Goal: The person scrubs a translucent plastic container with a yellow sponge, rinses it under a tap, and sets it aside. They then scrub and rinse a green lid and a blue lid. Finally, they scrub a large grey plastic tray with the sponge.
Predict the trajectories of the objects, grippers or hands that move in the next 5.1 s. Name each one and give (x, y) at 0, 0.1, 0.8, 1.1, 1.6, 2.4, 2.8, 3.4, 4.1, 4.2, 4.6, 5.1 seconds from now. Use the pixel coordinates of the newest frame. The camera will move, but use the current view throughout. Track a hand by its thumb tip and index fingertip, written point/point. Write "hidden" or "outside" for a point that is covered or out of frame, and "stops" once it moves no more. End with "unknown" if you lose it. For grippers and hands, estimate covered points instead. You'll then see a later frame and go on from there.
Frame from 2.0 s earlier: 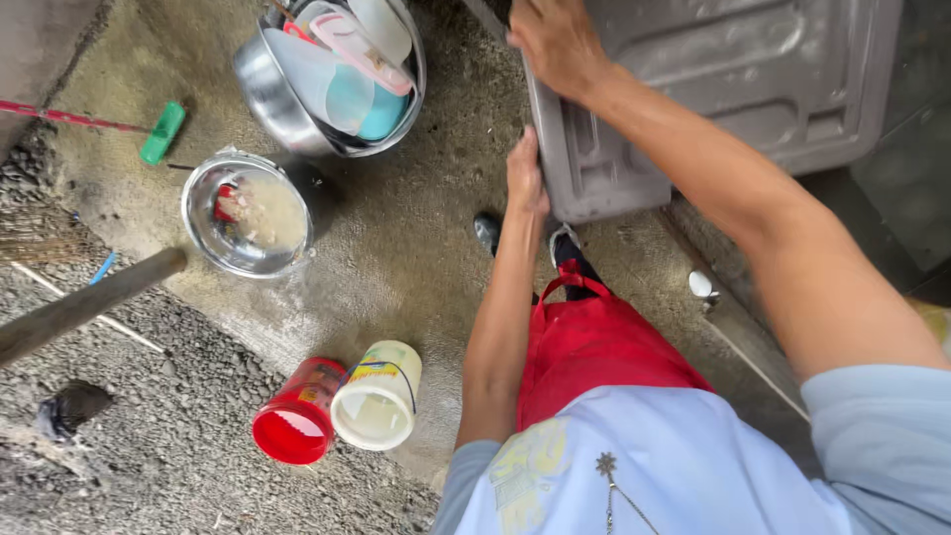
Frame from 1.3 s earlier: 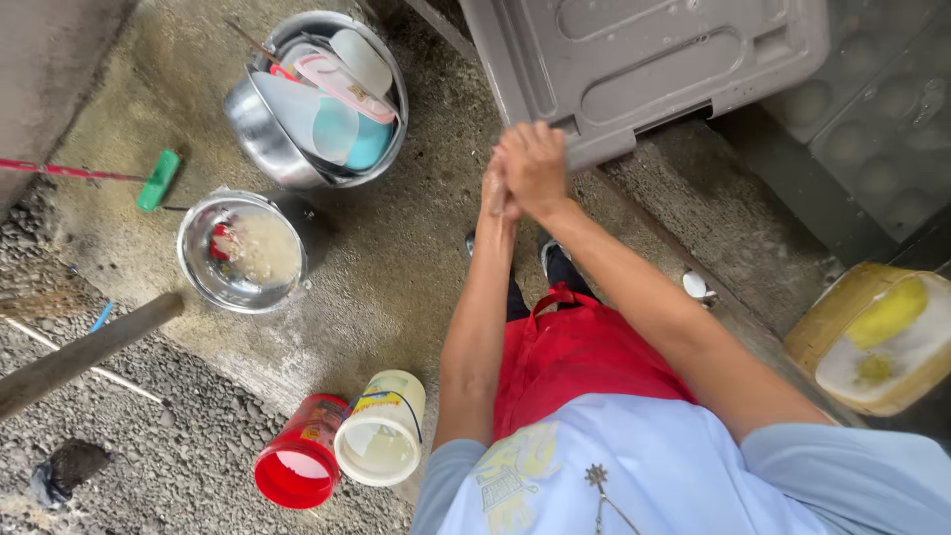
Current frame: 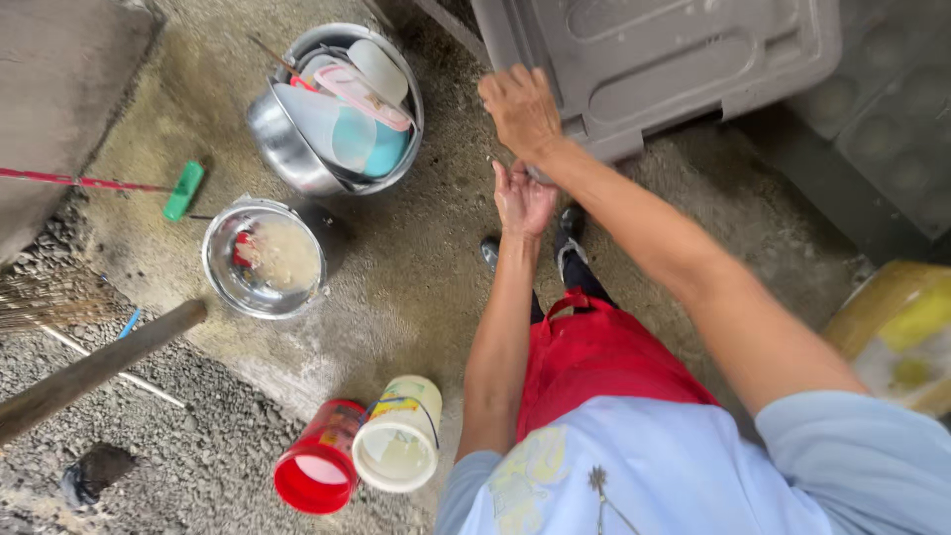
large grey plastic tray: (654, 52) (660, 37) (659, 39) (645, 42) (651, 49) (690, 34) (688, 23) (640, 27) (634, 19) (638, 15) outside outside
small scrubbing sponge: hidden hidden hidden (507, 103) (517, 105) (532, 109) (488, 118) hidden hidden hidden outside outside
left hand: (495, 161)/(529, 145) (494, 159)/(526, 140) (479, 150)/(519, 125) (497, 159)/(525, 138) (489, 146)/(508, 140) (461, 138)/(488, 119) (493, 150)/(501, 131) (411, 69)/(426, 57) (438, 80)/(449, 85) (451, 85)/(461, 93) (482, 122)/(460, 118) (431, 39)/(389, 5)
right hand: (494, 123)/(495, 112) (495, 142)/(501, 132) (511, 157)/(515, 156) (522, 113)/(529, 108) (534, 150)/(532, 155) (537, 124)/(538, 121) (491, 123)/(491, 113) outside outside outside outside outside

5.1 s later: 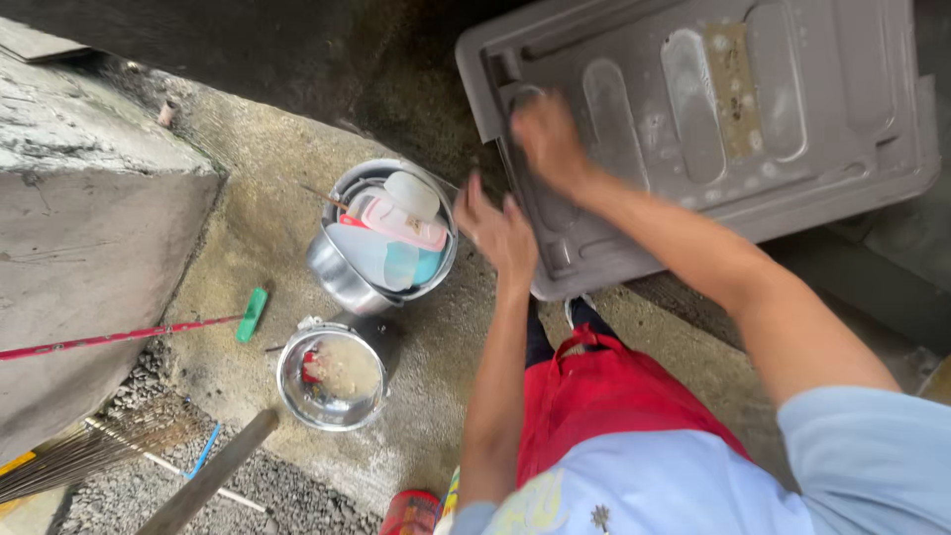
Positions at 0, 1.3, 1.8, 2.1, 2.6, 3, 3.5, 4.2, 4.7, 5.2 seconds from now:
large grey plastic tray: (695, 126) (709, 103) (718, 108) (715, 101) (715, 106) (735, 136) (734, 139) (728, 136) (745, 144) (738, 145)
small scrubbing sponge: (525, 101) hidden hidden hidden hidden (535, 62) hidden hidden hidden hidden
left hand: (515, 196)/(479, 176) (530, 139)/(493, 107) (538, 133)/(503, 99) (530, 129)/(491, 99) (536, 131)/(501, 97) (520, 141)/(515, 99) (529, 127)/(517, 87) (549, 80)/(506, 55) (556, 127)/(532, 79) (555, 111)/(537, 69)
right hand: (518, 120)/(519, 112) outside outside (577, 50)/(572, 42) (637, 3)/(638, 4) (535, 92)/(531, 83) (563, 233)/(555, 231) (534, 170)/(527, 162) (539, 224)/(530, 224) (528, 204)/(528, 201)

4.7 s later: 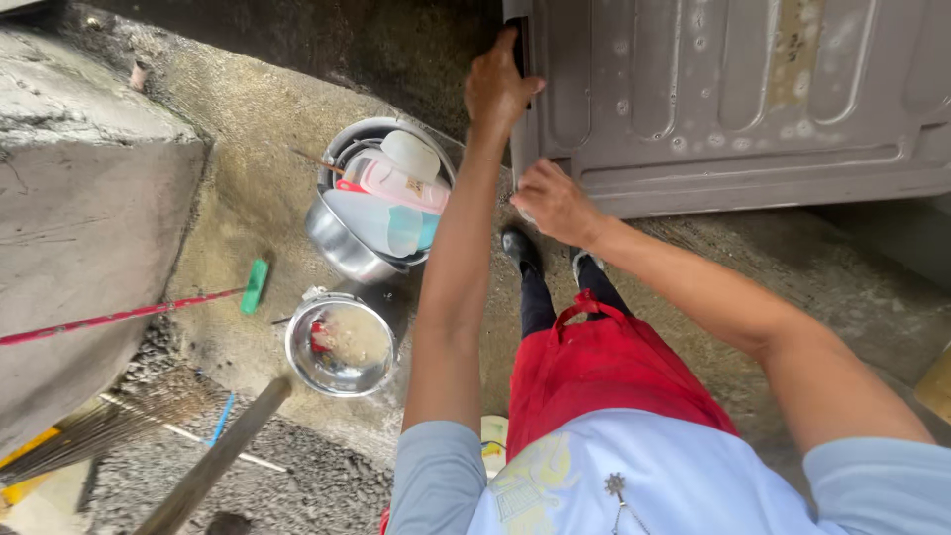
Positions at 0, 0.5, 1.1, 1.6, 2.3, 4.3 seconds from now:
large grey plastic tray: (743, 82) (735, 84) (720, 73) (709, 46) (721, 33) (700, 57)
left hand: (538, 79)/(507, 25) (535, 61)/(513, 13) (523, 57)/(497, 21) (515, 72)/(497, 45) (515, 73)/(494, 42) (505, 75)/(485, 37)
right hand: (524, 186)/(514, 186) (510, 165)/(509, 162) (635, 111)/(635, 110) (539, 90)/(529, 76) (565, 10)/outside (599, 6)/outside

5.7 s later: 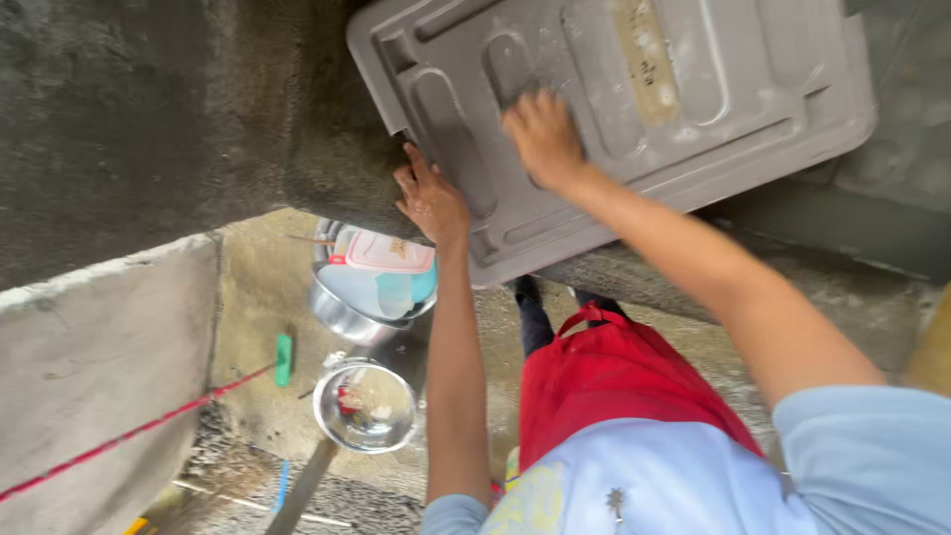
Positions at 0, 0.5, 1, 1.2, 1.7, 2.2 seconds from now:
large grey plastic tray: (612, 101) (631, 123) (620, 121) (621, 127) (635, 121) (628, 94)
left hand: (438, 170)/(408, 147) (452, 148)/(428, 132) (456, 138)/(436, 155) (454, 133)/(436, 153) (508, 213)/(461, 199) (510, 199)/(463, 198)
right hand: (509, 117)/(506, 111) (458, 197)/(461, 191) (462, 229)/(461, 218) (448, 207)/(453, 202) (467, 144)/(464, 140) (470, 135)/(469, 130)

